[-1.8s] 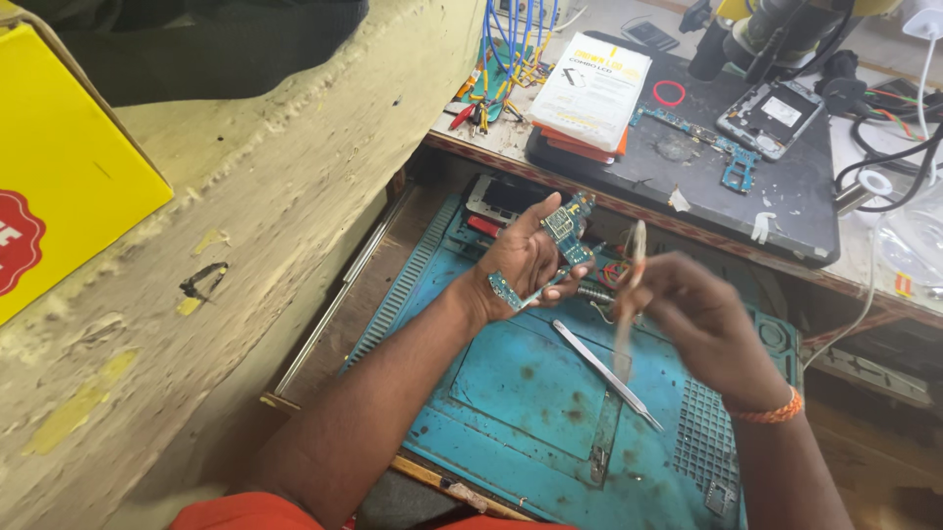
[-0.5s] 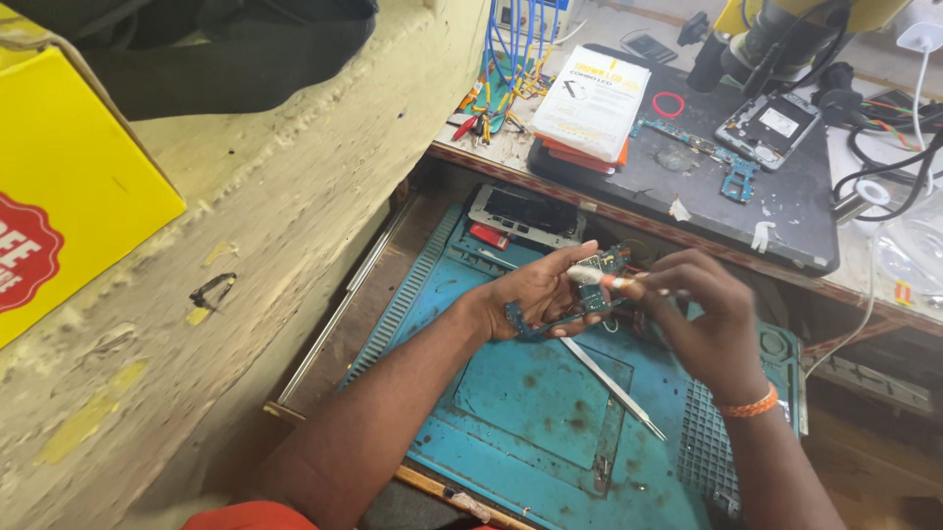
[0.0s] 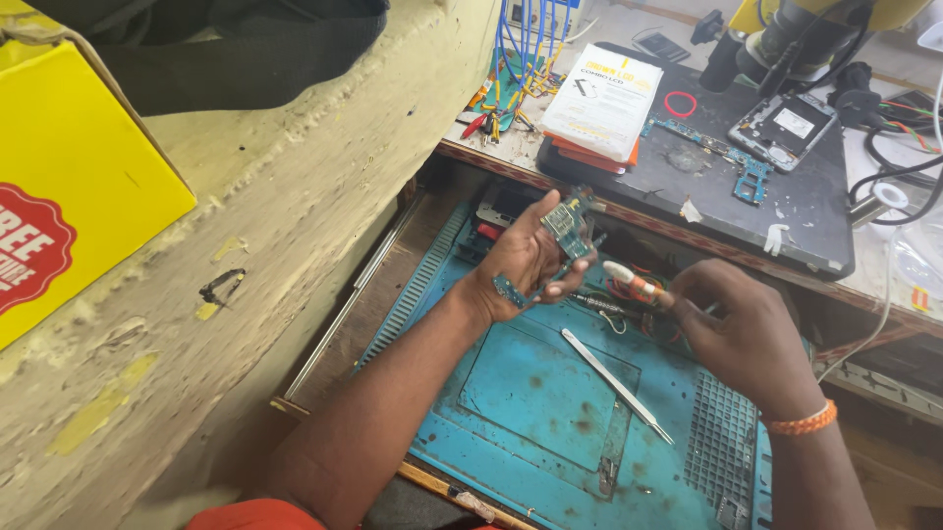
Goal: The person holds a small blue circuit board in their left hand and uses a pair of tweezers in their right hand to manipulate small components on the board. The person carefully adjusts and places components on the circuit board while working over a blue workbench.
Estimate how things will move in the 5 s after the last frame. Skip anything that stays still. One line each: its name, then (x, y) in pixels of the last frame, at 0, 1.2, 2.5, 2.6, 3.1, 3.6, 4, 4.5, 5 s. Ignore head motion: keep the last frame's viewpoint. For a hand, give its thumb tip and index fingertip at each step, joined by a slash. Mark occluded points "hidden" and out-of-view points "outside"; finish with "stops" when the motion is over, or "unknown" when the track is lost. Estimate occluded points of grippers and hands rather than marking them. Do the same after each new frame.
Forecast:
small blue circuit board: (567, 234) (582, 240) (587, 236) (590, 238) (593, 237) (592, 239) (583, 250) (604, 249) (606, 254)
orange and white toothbrush: (667, 300) (630, 358) stops
clear plastic spray bottle: (925, 258) (925, 258) (908, 279) (781, 323) (715, 337) (727, 338) (723, 332) (728, 343) (735, 347)
left hand: (550, 191)/(585, 244) (568, 198)/(603, 246) (573, 196)/(629, 209) (574, 197)/(630, 204) (570, 203)/(595, 264) (573, 198)/(629, 240) (588, 218)/(616, 239) (592, 228)/(621, 231) (581, 210)/(629, 231)
right hand: (674, 305)/(676, 293) outside (877, 269)/outside (733, 318)/(795, 206) (634, 314)/(618, 193) (650, 312)/(642, 189) (654, 311)/(652, 190) (651, 328)/(630, 221) (644, 320)/(634, 212)

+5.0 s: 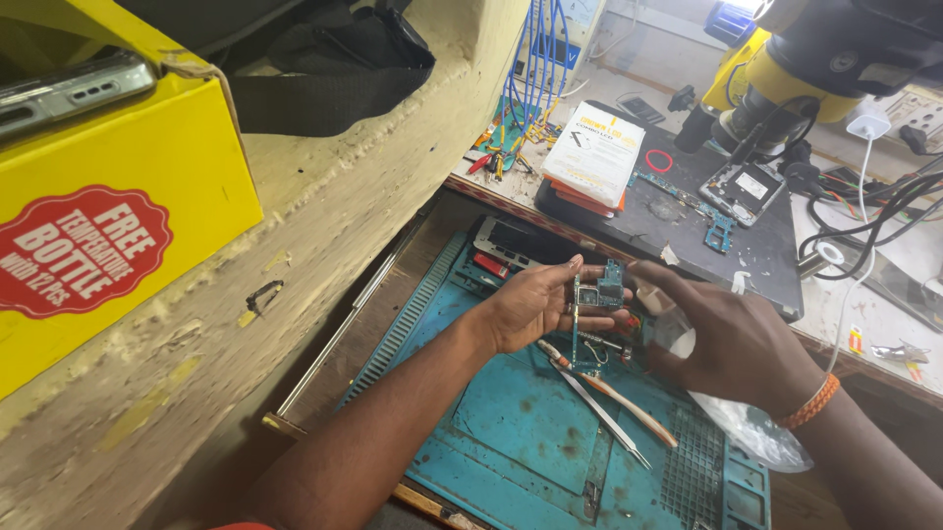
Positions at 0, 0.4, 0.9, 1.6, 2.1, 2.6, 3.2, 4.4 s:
small blue circuit board: (598, 293) (599, 297) (600, 294) (596, 287) (601, 306) (597, 307) (581, 289) (602, 314)
orange and white toothbrush: (610, 393) (610, 393) (610, 393) (610, 393) (610, 393) (610, 393) (624, 368) (680, 341)
clear plastic spray bottle: (715, 383) (708, 381) (730, 391) outside outside (927, 285) stops
left hand: (578, 252)/(619, 274) (583, 259)/(619, 280) (582, 258)/(620, 276) (579, 245)/(606, 274) (597, 289)/(610, 299) (595, 300)/(603, 293) (582, 272)/(595, 279) (600, 294)/(617, 307)
right hand: (635, 355)/(629, 257) (629, 361)/(613, 259) (648, 367)/(640, 265) outside outside (941, 261)/outside (619, 375)/(630, 366) (666, 342)/(667, 326)

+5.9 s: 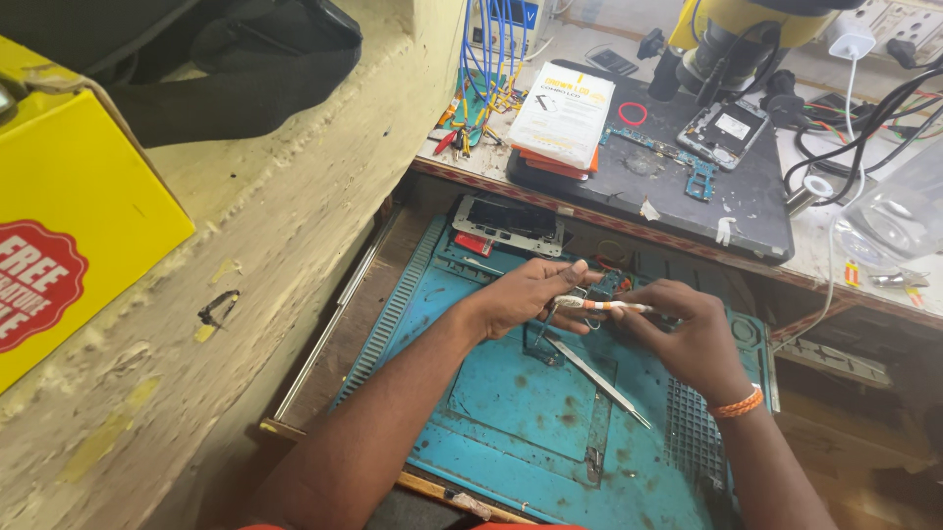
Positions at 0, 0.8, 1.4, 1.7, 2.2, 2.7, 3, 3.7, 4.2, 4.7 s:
orange and white toothbrush: (619, 306) (650, 295) (657, 293) (651, 292) (655, 293) (652, 297) (665, 287) (660, 296) (660, 293) (639, 293)
left hand: (584, 263)/(605, 279) (572, 248)/(596, 265) stops
right hand: (626, 314)/(628, 299) (646, 305)/(647, 290) (651, 301)/(653, 286) (650, 299)/(654, 284) (656, 295)/(660, 283) (650, 300)/(654, 289) (656, 294)/(661, 282) (651, 302)/(654, 290) (652, 299)/(657, 289) (631, 302)/(641, 288)

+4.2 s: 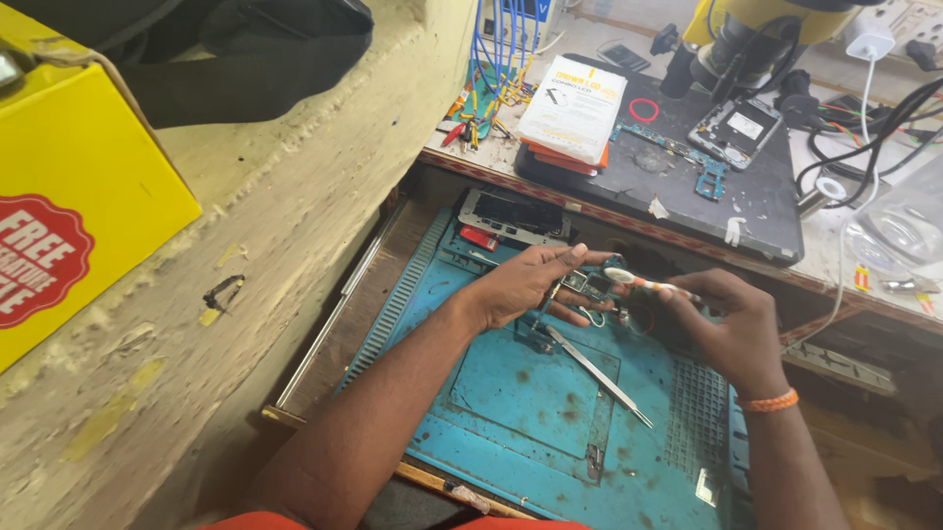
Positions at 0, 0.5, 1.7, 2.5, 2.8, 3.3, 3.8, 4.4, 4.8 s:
orange and white toothbrush: (667, 290) (646, 289) (624, 295) (651, 287) (666, 284) (665, 287) (667, 289) (661, 293) (661, 294)
right hand: (658, 296)/(664, 286) (637, 299)/(647, 285) (631, 300)/(646, 292) (651, 298)/(668, 294) (658, 295)/(675, 292) (658, 295)/(677, 294) (667, 292)/(684, 291) (654, 302)/(671, 300) (658, 302)/(677, 299)

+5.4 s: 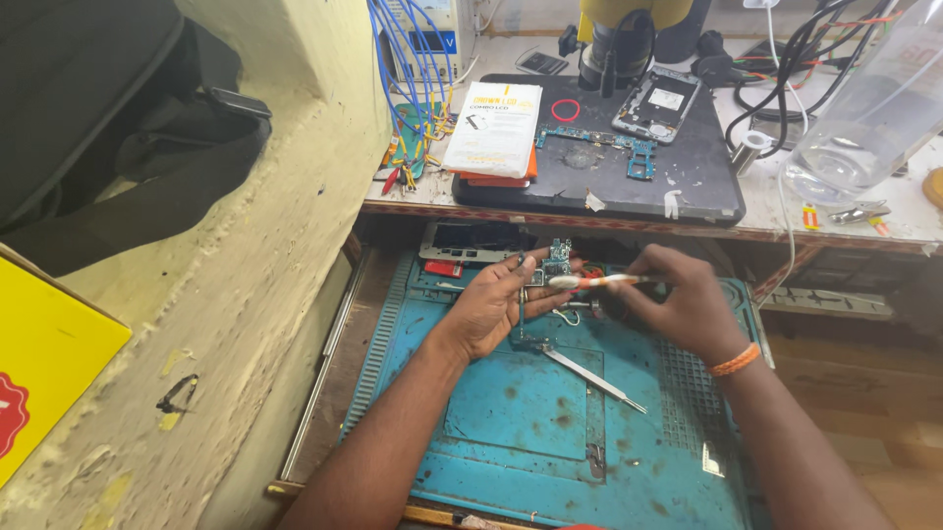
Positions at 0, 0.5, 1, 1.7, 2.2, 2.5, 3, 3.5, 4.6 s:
orange and white toothbrush: (617, 280) (618, 282) (601, 289) (613, 285) (610, 285) (617, 280) (590, 287) (595, 286) (599, 284)
right hand: (614, 291)/(633, 280) (616, 294)/(635, 280) (603, 299)/(625, 285) (608, 296)/(631, 284) (609, 296)/(630, 284) (612, 293)/(631, 281) (590, 298)/(612, 284) stops

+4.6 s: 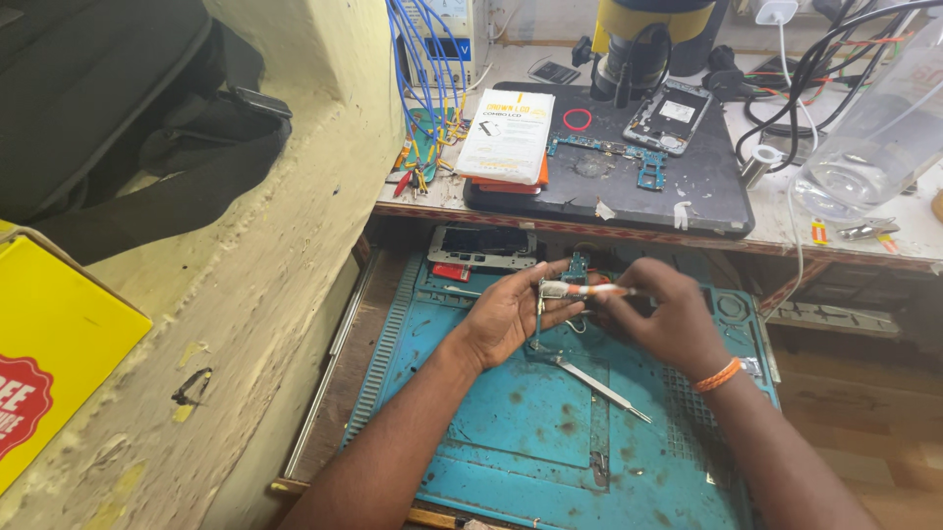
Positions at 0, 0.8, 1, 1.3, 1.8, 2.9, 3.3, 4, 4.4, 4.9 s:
small blue circuit board: (564, 284) (563, 290) (561, 290) (558, 290) (556, 292) (521, 256) (525, 259) (530, 266) (553, 284) (562, 281)
orange and white toothbrush: (609, 290) (613, 288) (624, 284) (633, 280) (632, 283) (608, 329) (585, 349) (600, 353) stops
metal tweezers: (598, 386) (598, 386) (598, 386) (598, 386) (598, 386) (598, 386) (598, 386) (631, 278) (647, 305) (642, 322)
left hand: (540, 263)/(573, 263) (542, 264)/(576, 266) (540, 262)/(575, 261) (539, 261)/(578, 263) (539, 260)/(577, 259) (491, 231)/(535, 224) (494, 231)/(539, 228) (501, 236)/(548, 242) (527, 255)/(570, 257) (533, 264)/(577, 251)
right hand: (600, 299)/(625, 290) (610, 296)/(631, 288) (615, 294)/(633, 289) (626, 285)/(644, 280) (629, 287)/(650, 283) (615, 337)/(620, 327) (593, 390)/(606, 370) (653, 309)/(646, 314) (609, 299)/(626, 288) (600, 305)/(597, 284)

